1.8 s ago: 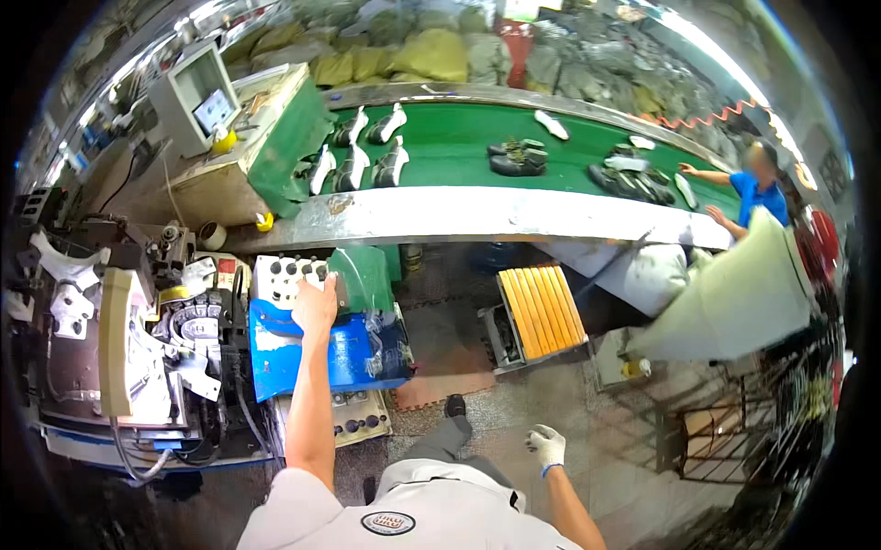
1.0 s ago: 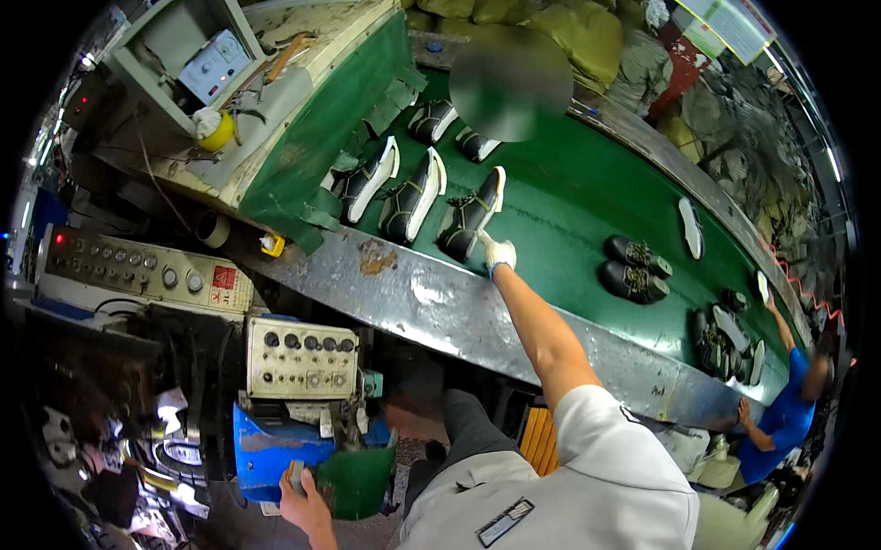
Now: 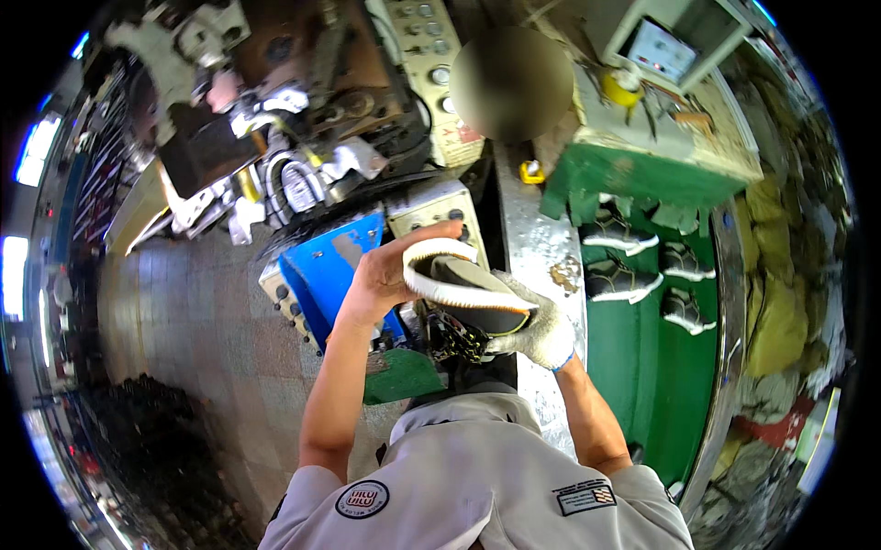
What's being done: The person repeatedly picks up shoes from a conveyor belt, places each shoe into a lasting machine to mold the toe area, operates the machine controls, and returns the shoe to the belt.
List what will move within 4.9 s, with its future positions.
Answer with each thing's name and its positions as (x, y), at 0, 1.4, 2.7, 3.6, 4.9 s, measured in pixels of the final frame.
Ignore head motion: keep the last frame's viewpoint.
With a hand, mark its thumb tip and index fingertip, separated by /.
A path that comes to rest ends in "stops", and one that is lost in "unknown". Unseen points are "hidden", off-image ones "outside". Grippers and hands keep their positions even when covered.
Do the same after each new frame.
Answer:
black shoe on last with orange toe stitching: (465, 291) (301, 242) (308, 242) (303, 252) (300, 238)
black shoe on last with white toe edge: (622, 282) (622, 282) (622, 282) (622, 282) (569, 295)
left hand: (435, 295)/(445, 233) (283, 247)/(278, 229) (299, 253)/(319, 246) (290, 284)/(284, 270) (329, 267)/(299, 266)
right hand: (488, 352)/(498, 282) (332, 226)/(327, 217) (333, 223)/(333, 227) (507, 282)/(509, 274) (596, 294)/(551, 286)

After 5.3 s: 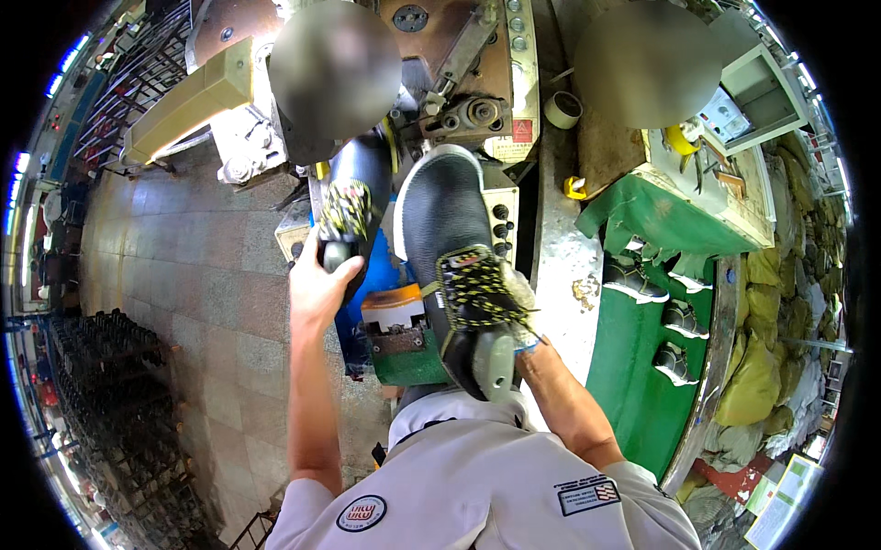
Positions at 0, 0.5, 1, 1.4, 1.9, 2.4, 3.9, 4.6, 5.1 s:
black shoe on last with orange toe stitching: (352, 206) hidden hidden hidden hidden hidden (487, 322) (619, 382) (617, 387)
black shoe on last with white toe edge: (461, 268) (391, 226) (380, 206) (377, 206) (381, 207) (382, 211) (364, 219) (364, 219) hidden
left hand: (356, 254)/(323, 220) (348, 203)/(336, 187) (344, 205)/(377, 204) (341, 197)/(372, 202) (345, 200)/(379, 210) (345, 202)/(380, 210) (435, 325)/(442, 321) (595, 343)/(589, 331) (550, 342)/(545, 336)
right hand: (501, 264)/(474, 256) (422, 194)/(403, 198) (406, 183)/(396, 186) (403, 183)/(387, 188) (411, 184)/(392, 194) (407, 187)/(394, 200) (527, 281)/(496, 267) (637, 350)/(640, 350) (620, 284)/(621, 287)

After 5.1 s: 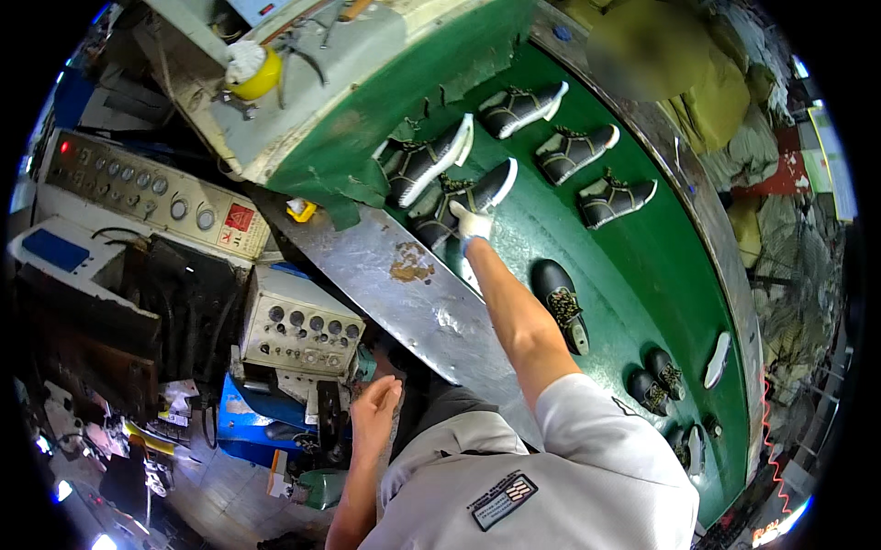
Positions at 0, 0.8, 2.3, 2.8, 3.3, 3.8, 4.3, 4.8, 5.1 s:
black shoe on last with white toe edge: hidden hidden hidden hidden (316, 421) (304, 467) (291, 471) (424, 334) (524, 255)
black shoe on last with blue toe stitching: (465, 203) (227, 460) (203, 451) (205, 449) (214, 455) stops
left hand: (394, 391)/(392, 382) (215, 438)/(214, 428) (212, 442)/(215, 422) (216, 439)/(222, 423) (326, 422)/(330, 424) (313, 486)/(302, 474) (273, 483)/(281, 471) (382, 332)/(376, 315) (401, 339)/(394, 325)
right hand: (452, 203)/(459, 200) (247, 420)/(250, 410) (208, 417)/(215, 411) (210, 408)/(217, 399) (303, 391)/(311, 364) (279, 430)/(282, 395) (259, 451)/(253, 444) (415, 294)/(400, 278) (499, 219)/(530, 213)

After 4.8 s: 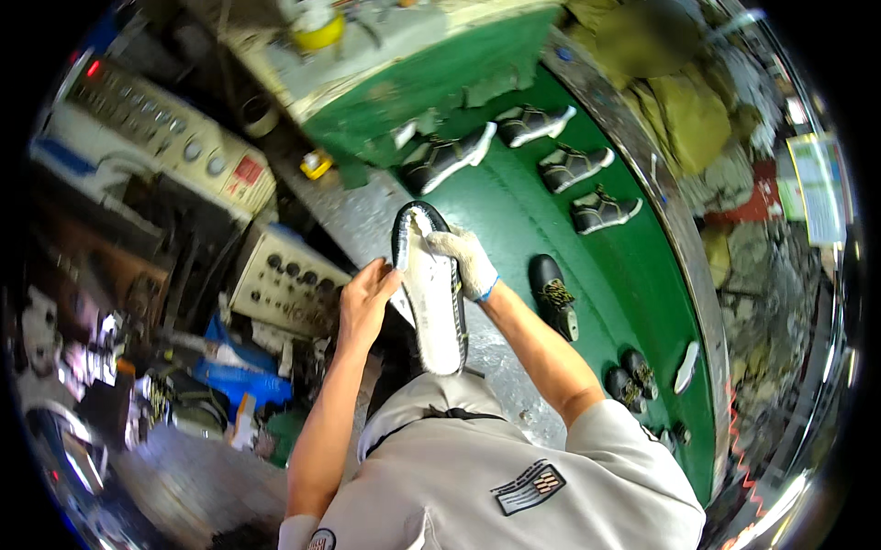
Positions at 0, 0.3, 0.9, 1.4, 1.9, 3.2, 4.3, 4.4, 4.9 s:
black shoe on last with white toe edge: (429, 286) (517, 244) (528, 250) stops
black shoe on last with blue toe stitching: (604, 212) (604, 212) (598, 220) (504, 243) (241, 367) (165, 389) (170, 382) stops
left hand: (394, 272)/(386, 262) (402, 294)/(394, 283) (393, 325)/(390, 321) (400, 267)/(396, 253) (204, 351)/(207, 348) (177, 402)/(193, 378) (186, 389)/(195, 366) (183, 390)/(196, 367) (180, 387)/(186, 366)
right hand: (434, 238)/(417, 229) (500, 208)/(526, 210) (597, 213)/(597, 222) (528, 249)/(498, 237) (265, 339)/(261, 336) (162, 360)/(153, 326) (157, 344)/(151, 312) (160, 344)/(155, 313) (166, 341)/(167, 310)

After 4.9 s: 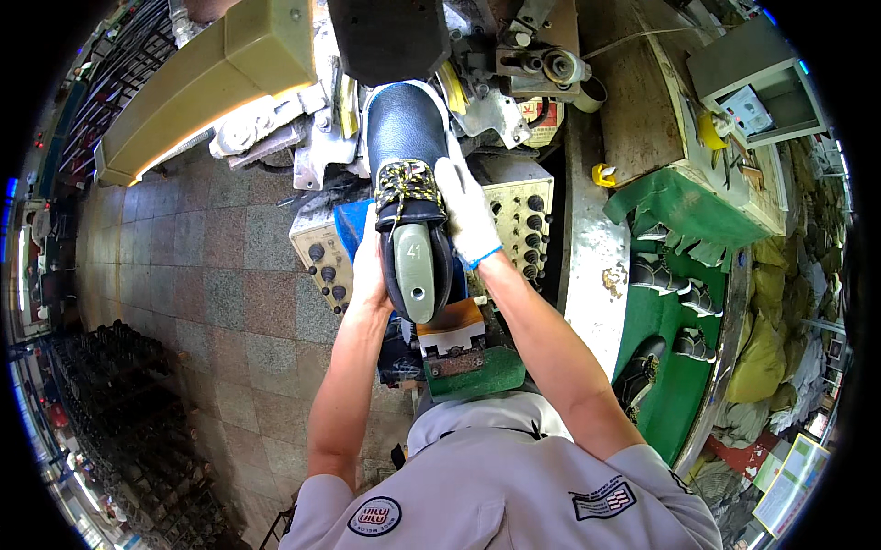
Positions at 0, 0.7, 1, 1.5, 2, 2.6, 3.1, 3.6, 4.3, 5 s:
black shoe on last with blue toe stitching: hidden hidden hidden hidden (415, 288) (388, 318) (567, 350) (648, 374) (660, 405) (660, 405)
black shoe on last with blue toe stitching: (410, 201) (418, 198) (417, 200) (417, 199) (415, 230) stops
black shoe on last with orange toe stitching: (694, 344) (694, 344) (694, 344) (694, 344) (694, 344) (694, 344) (694, 344) (694, 344) (687, 355) (638, 301)
left hand: (376, 211)/(409, 201) (380, 211)/(416, 202) (382, 212)/(413, 202) (377, 206)/(418, 194) (435, 325)/(400, 300) (406, 350)/(359, 330) (516, 324)/(517, 304) (618, 341)/(613, 324) (547, 326)/(538, 319) (653, 255)/(639, 243)
right hand: (442, 161)/(452, 135) (454, 189)/(434, 191) (455, 191)/(430, 198) (454, 186)/(433, 193) (573, 263)/(554, 251) (539, 305)/(539, 270) (600, 307)/(567, 272) (671, 350)/(662, 340) (685, 349)/(678, 358) (646, 311)/(633, 301)

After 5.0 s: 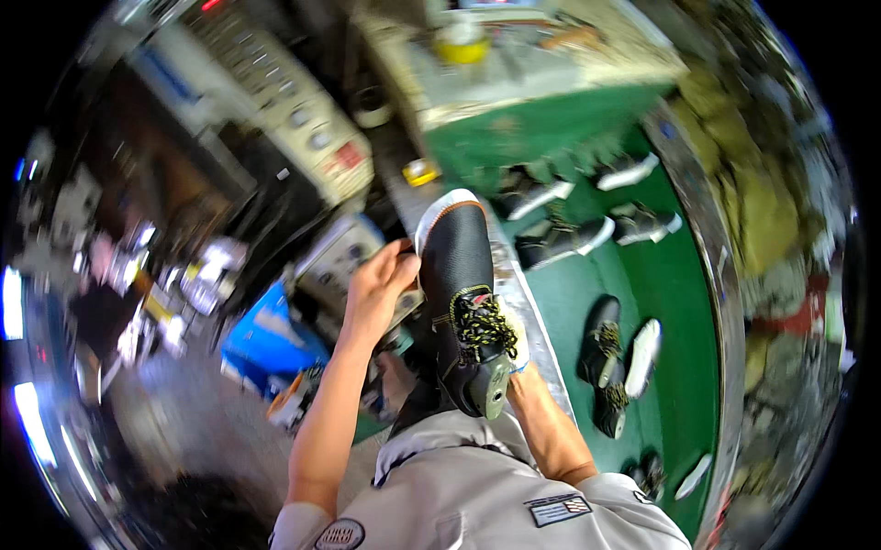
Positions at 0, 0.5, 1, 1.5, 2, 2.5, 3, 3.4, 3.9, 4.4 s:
black shoe on last with blue toe stitching: (215, 365) (215, 365) (215, 365) (215, 365) (215, 365) (215, 365) (215, 365) (215, 365) (215, 365) (243, 429)
black shoe on last with orange toe stitching: (465, 302) (277, 362) (222, 347) (214, 343) (217, 337) (218, 338) (222, 339) (220, 342) (226, 352) (226, 352)
left hand: (413, 260)/(410, 251) (235, 332)/(241, 331) (198, 336)/(196, 330) (198, 333)/(200, 321) (203, 334)/(202, 316) (212, 350)/(229, 332) (218, 344)/(233, 325) (216, 348)/(232, 330) (318, 410)/(316, 410) (319, 385)/(309, 394)
right hand: (498, 301)/(475, 300) (314, 327)/(301, 334) (241, 319)/(246, 309) (224, 309)/(231, 297) (236, 302)/(243, 297) (238, 312)/(242, 315) (241, 306)/(244, 316) (242, 310)/(243, 316) (359, 297)/(348, 286) (326, 328)/(342, 303)

